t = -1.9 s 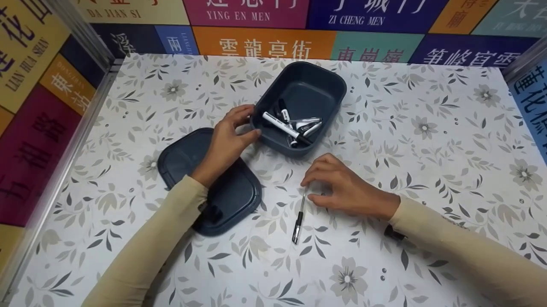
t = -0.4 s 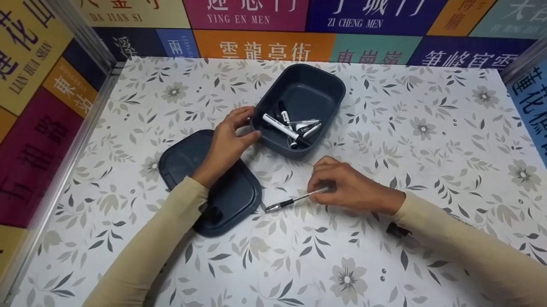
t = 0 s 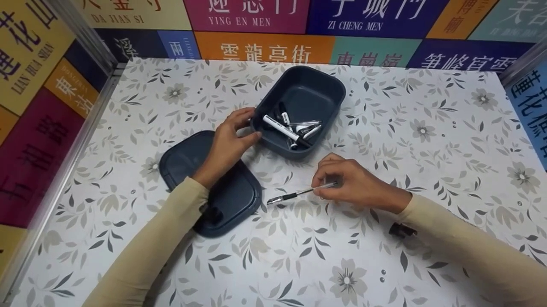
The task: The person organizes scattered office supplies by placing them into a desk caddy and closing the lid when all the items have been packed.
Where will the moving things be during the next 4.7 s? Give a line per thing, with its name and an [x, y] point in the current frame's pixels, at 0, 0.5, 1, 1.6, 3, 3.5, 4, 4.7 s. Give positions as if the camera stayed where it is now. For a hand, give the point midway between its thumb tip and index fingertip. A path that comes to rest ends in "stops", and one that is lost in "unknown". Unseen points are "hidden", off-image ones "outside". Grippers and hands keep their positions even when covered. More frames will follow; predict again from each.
clear pen with black grip: [301, 193] [307, 172] [311, 147] [313, 124] [315, 104] stops
left hand: [264, 119] [264, 119] [264, 119] [263, 120] [263, 119] [258, 117] [253, 123] [236, 138]
right hand: [319, 187] [325, 167] [330, 144] [330, 123] [336, 99] [335, 109] [323, 122] [299, 143]

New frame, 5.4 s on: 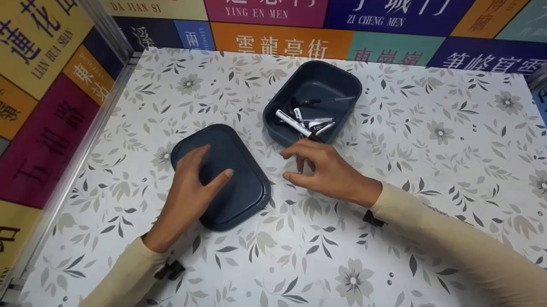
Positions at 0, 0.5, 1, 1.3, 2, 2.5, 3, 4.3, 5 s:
dark blue plastic lid: [220, 177] [220, 177] [220, 177] [220, 177] [220, 177] [220, 177] [219, 175] [217, 166] [225, 149]
left hand: [225, 153] [216, 173] [211, 190] [211, 203] [213, 218] [206, 214] [198, 206] [195, 196] [200, 182]
right hand: [288, 163] [280, 174] [277, 181] [277, 182] [276, 183] [273, 182] [272, 180] [272, 176] [282, 164]

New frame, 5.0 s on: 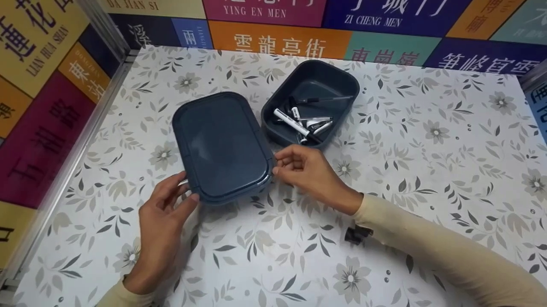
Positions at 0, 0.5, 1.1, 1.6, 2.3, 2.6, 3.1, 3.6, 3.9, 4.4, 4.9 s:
dark blue plastic lid: [223, 148] [239, 130] [262, 121] [281, 114] [300, 109] [308, 107] [319, 105] [328, 104] [331, 100] [341, 96] [337, 98]
left hand: [198, 180] [212, 165] [232, 150] [249, 141] [267, 133] [274, 130] [283, 125] [291, 124] [291, 123] [300, 127] [326, 113]
right hand: [280, 162] [296, 151] [315, 146] [331, 144] [348, 141] [355, 140] [365, 139] [374, 138] [378, 132] [389, 117] [389, 111]

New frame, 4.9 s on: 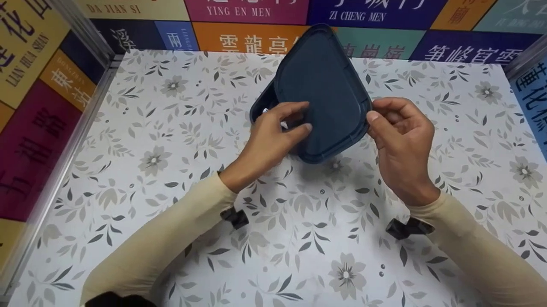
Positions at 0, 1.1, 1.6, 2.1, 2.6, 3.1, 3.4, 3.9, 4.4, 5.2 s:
dark blue plastic lid: [322, 96] [321, 79] [323, 83] [315, 85] [314, 90] [321, 94] [317, 99] [311, 100] [305, 101] [298, 104]
left hand: [314, 111] [330, 61] [321, 69] [300, 72] [292, 74] [294, 76] [288, 78] [281, 80] [277, 79] [271, 82]
right hand: [374, 106] [340, 115] [324, 123] [335, 113] [367, 90] [364, 97] [364, 101] [355, 108] [345, 110] [335, 110]

